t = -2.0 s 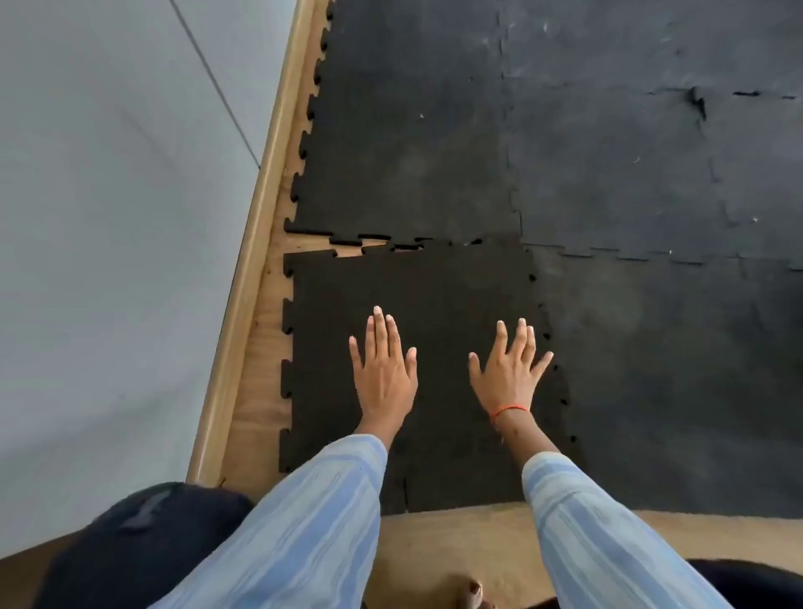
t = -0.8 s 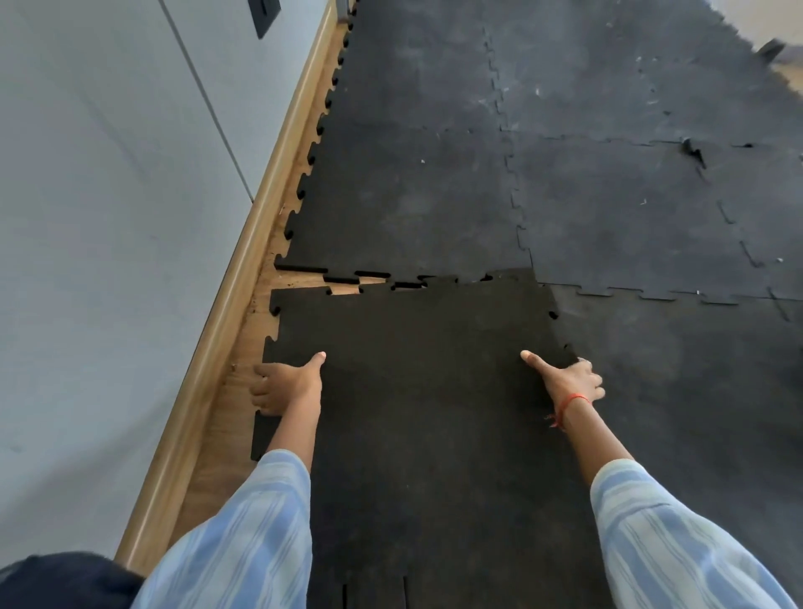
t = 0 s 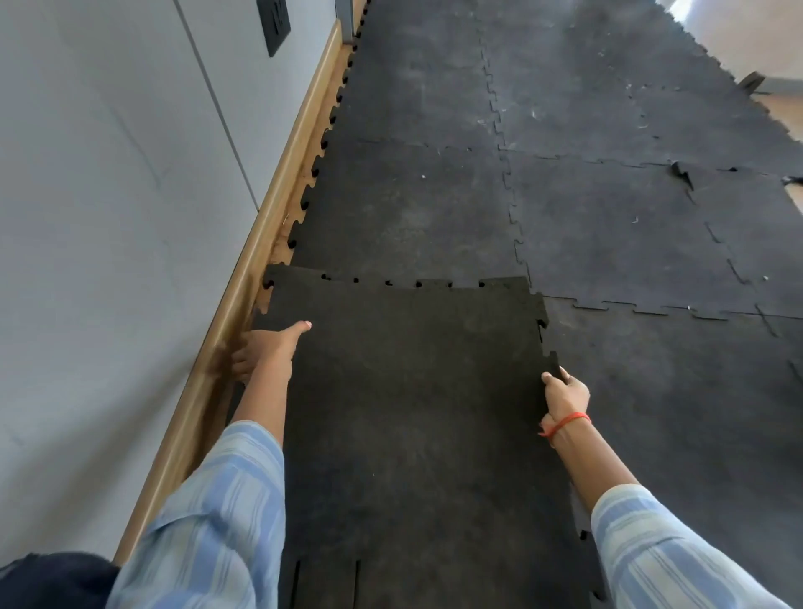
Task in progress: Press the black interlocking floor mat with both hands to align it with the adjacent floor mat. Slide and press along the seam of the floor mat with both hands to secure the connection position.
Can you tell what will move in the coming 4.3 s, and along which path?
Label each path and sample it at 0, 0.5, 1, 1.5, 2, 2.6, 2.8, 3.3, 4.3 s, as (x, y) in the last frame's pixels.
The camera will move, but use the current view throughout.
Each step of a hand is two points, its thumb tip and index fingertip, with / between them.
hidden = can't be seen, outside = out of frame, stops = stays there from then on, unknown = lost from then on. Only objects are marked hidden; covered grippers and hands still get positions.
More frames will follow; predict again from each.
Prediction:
black interlocking floor mat tile: (404, 421) (391, 427) (384, 425) (382, 419) stops
left hand: (308, 320)/(250, 340) (384, 368)/(317, 343) (398, 374)/(349, 340) (418, 381)/(371, 347) (437, 400)/(404, 361) (442, 403)/(411, 365) stops
right hand: (541, 373)/(550, 364) (537, 382)/(548, 384) (519, 394)/(558, 386) (511, 399)/(556, 386) (521, 416)/(570, 400) (511, 397)/(558, 379) (502, 391)/(553, 373) (504, 391)/(556, 372) (557, 375)/(559, 368)

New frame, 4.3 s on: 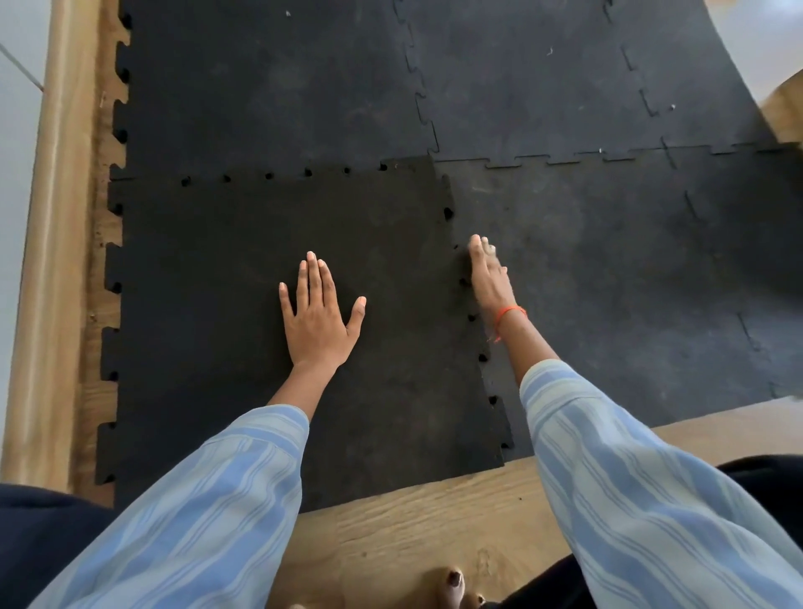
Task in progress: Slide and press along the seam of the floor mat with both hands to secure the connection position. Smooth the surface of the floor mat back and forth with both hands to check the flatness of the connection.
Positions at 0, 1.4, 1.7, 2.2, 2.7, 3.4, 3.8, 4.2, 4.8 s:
left hand: (358, 298)/(316, 265) (359, 297)/(317, 265) (358, 296)/(318, 260) (359, 297)/(319, 262) (359, 294)/(319, 257) (341, 264)/(310, 227) (339, 264)/(309, 229) (331, 260)/(299, 227) (306, 226)/(264, 190)
right hand: (470, 247)/(473, 239) (447, 359)/(469, 329) (427, 297)/(463, 267) (425, 261)/(459, 232) (417, 244)/(450, 212) (390, 201)/(422, 168) (352, 193)/(359, 163) (336, 195)/(340, 165) (347, 224)/(351, 197)

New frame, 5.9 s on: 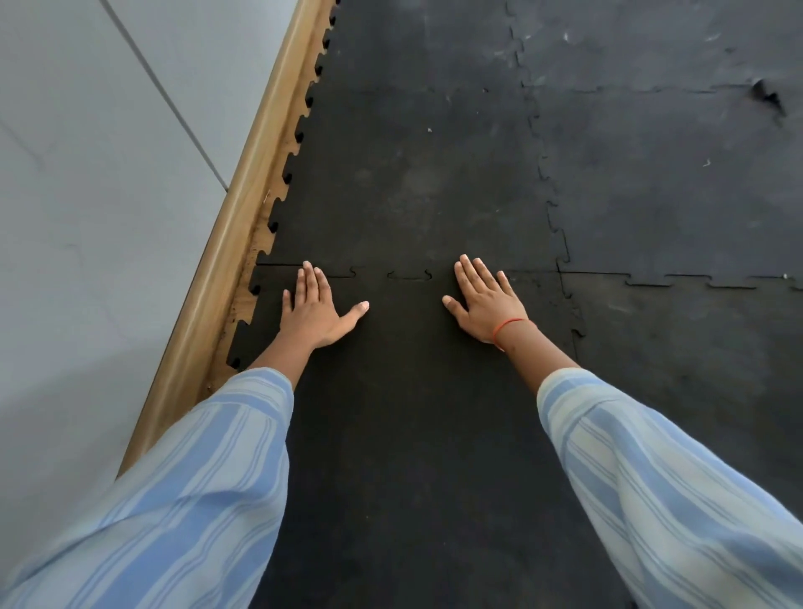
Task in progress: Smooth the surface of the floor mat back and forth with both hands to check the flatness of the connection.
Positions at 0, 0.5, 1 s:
left hand: (368, 306)/(320, 267) (470, 315)/(454, 275) (471, 333)/(452, 288)
right hand: (447, 294)/(459, 260) (497, 305)/(535, 278) (529, 336)/(575, 307)

